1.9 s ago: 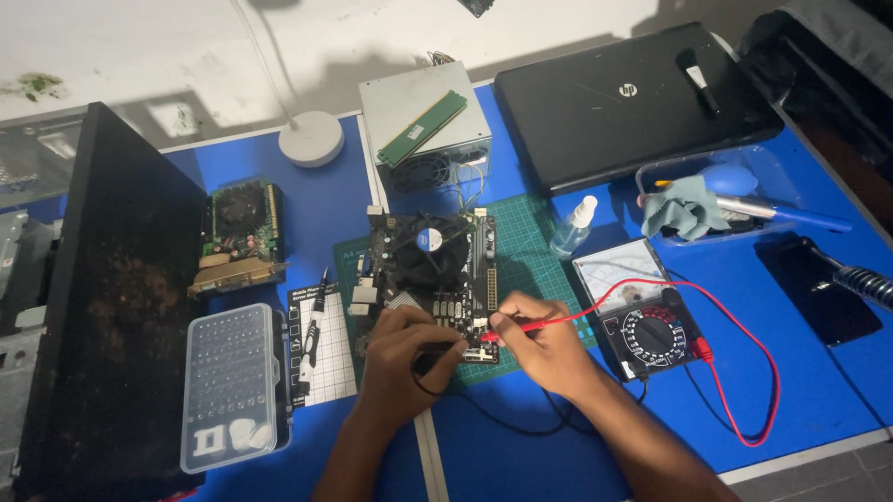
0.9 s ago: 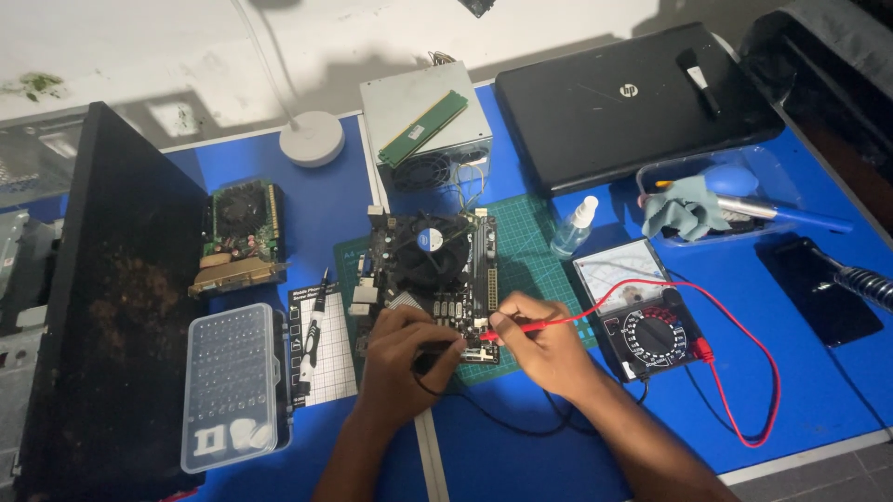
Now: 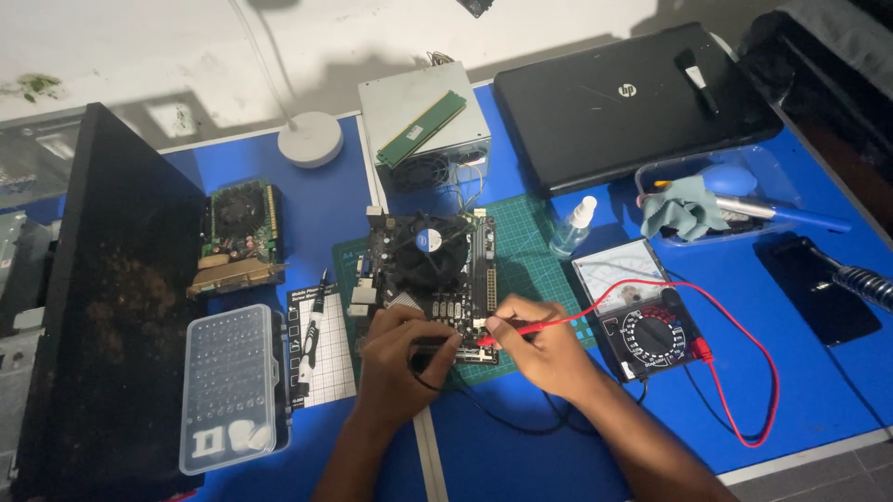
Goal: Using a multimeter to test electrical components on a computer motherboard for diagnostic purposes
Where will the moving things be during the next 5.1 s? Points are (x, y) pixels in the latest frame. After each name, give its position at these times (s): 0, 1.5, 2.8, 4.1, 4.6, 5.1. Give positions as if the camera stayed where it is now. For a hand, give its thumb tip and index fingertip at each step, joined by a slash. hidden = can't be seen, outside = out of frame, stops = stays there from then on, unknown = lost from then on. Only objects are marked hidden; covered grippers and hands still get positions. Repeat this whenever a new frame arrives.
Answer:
red multimeter probe: (508, 335) (495, 332) (489, 321) stops
right hand: (490, 320)/(496, 341) (479, 325)/(494, 338) (478, 327)/(478, 326) stops

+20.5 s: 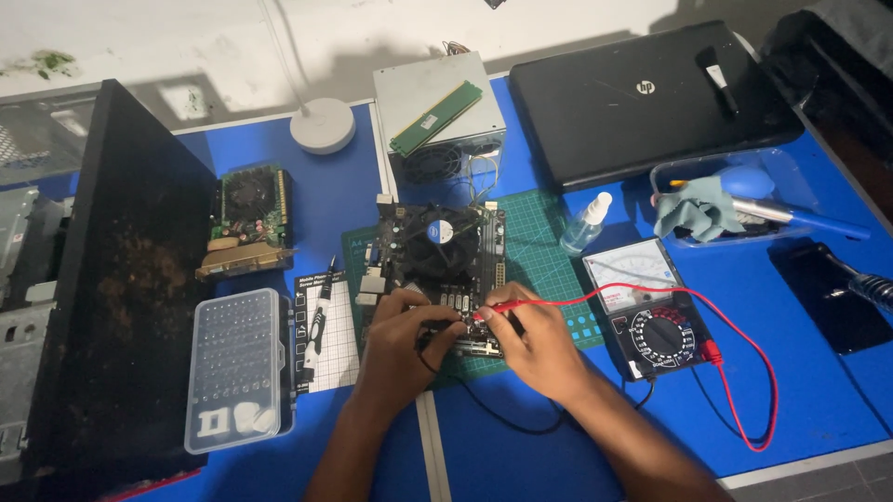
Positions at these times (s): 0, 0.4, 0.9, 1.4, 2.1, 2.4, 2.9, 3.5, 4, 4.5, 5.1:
red multimeter probe: (500, 308) (499, 307) (500, 307) (502, 309) (489, 322) (488, 324) (487, 325) (496, 313) (502, 317) (496, 320) (483, 328)
black multimeter probe: (437, 325) (437, 325) (437, 325) (418, 316) (413, 314) (415, 313) (419, 315) (418, 315) (420, 319) (427, 327) (427, 328)
left hand: (459, 322)/(455, 321) (461, 321)/(456, 321) (463, 323)/(456, 320) (443, 310)/(441, 309) (436, 306)/(434, 303) (437, 306)/(435, 302) (444, 309)/(441, 305) (443, 309)/(439, 305) (448, 316)/(444, 310) (450, 322)/(443, 321) (449, 320)/(444, 323)
right hand: (484, 307)/(484, 317) (484, 307)/(484, 315) (485, 306)/(485, 313) (491, 306)/(488, 310) (474, 321)/(469, 320) (472, 324)/(469, 327) (472, 323)/(469, 326) (481, 313)/(479, 312) (487, 314)/(487, 316) (479, 317)/(479, 322) (467, 328)/(464, 330)

